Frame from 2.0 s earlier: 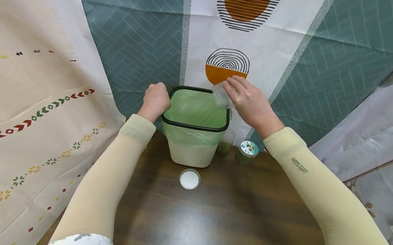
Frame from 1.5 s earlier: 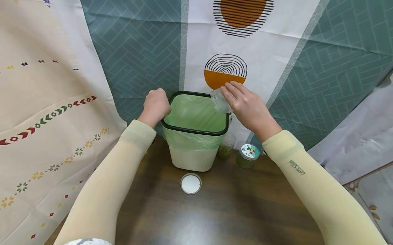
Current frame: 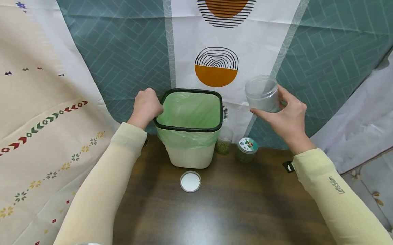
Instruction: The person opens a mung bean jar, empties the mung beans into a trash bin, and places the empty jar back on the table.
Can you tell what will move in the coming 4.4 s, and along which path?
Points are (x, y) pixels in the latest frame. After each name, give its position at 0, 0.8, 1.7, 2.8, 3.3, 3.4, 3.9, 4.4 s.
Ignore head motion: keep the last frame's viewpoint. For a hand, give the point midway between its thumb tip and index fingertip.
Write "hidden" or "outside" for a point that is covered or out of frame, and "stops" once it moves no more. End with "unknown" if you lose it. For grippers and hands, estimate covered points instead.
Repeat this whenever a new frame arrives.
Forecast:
empty clear plastic jar: (263, 95) (305, 124) (294, 143) (287, 147) (287, 149) stops
right hand: (262, 97) (300, 126) (293, 147) (282, 153) (282, 155) (282, 154) (281, 153) (293, 144)

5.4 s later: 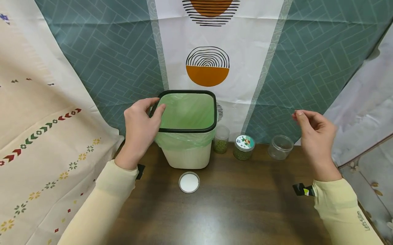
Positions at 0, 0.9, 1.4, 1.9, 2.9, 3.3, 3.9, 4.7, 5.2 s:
clear jar of mung beans: (244, 150) (244, 150) (244, 150) (244, 150) (243, 148) (243, 153) (243, 162) (230, 169) (228, 174)
jar lid with cartoon label: (245, 142) (245, 142) (245, 142) (245, 142) (244, 142) (243, 146) (243, 155) (223, 165) (219, 170)
left hand: (160, 102) (211, 167) (215, 183) (214, 193) (211, 204) (211, 200) (207, 185) (216, 166) (225, 169)
right hand: (296, 113) (286, 120) (273, 124) (258, 135) (243, 146) (241, 151) (240, 159) (225, 168) (221, 174)

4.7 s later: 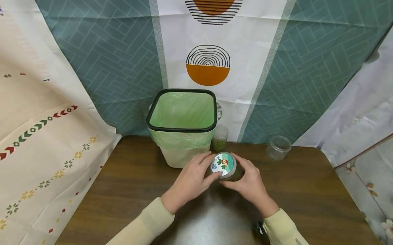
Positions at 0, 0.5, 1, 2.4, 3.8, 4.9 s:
clear jar of mung beans: (230, 169) (228, 174) (226, 178) (223, 178) (224, 175) (225, 170)
jar lid with cartoon label: (223, 165) (219, 170) (216, 174) (214, 173) (214, 169) (215, 165)
left hand: (216, 166) (225, 169) (222, 173) (221, 171) (216, 170) (212, 169)
right hand: (224, 168) (221, 174) (219, 179) (220, 179) (223, 177) (224, 172)

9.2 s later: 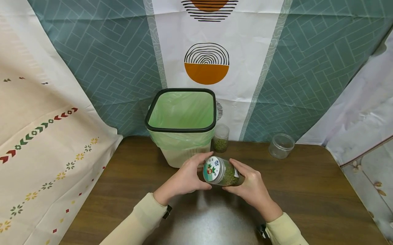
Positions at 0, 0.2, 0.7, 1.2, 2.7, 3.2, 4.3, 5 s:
clear jar of mung beans: (226, 172) (225, 172) (225, 172) (225, 173) (225, 174) (225, 174) (228, 173) (234, 165)
jar lid with cartoon label: (212, 169) (212, 169) (212, 168) (212, 169) (211, 170) (211, 169) (210, 170) (177, 180)
left hand: (211, 170) (211, 170) (211, 171) (211, 170) (212, 171) (212, 171) (211, 170) (179, 179)

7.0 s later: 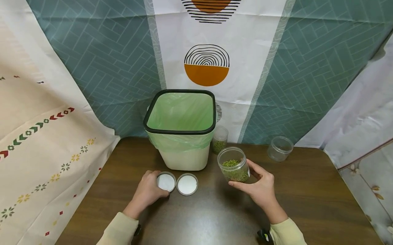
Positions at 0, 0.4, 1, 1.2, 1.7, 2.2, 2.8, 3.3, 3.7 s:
clear jar of mung beans: (234, 165) (236, 164) (245, 158) (248, 154) (262, 136) (270, 121) (263, 121) (254, 118) (240, 109)
left hand: (162, 183) (163, 186) (163, 184) (153, 169) (122, 121) (136, 104) (147, 109) (148, 113) (148, 115)
right hand: (236, 171) (238, 169) (247, 163) (251, 159) (261, 142) (268, 129) (264, 127) (256, 122) (244, 112)

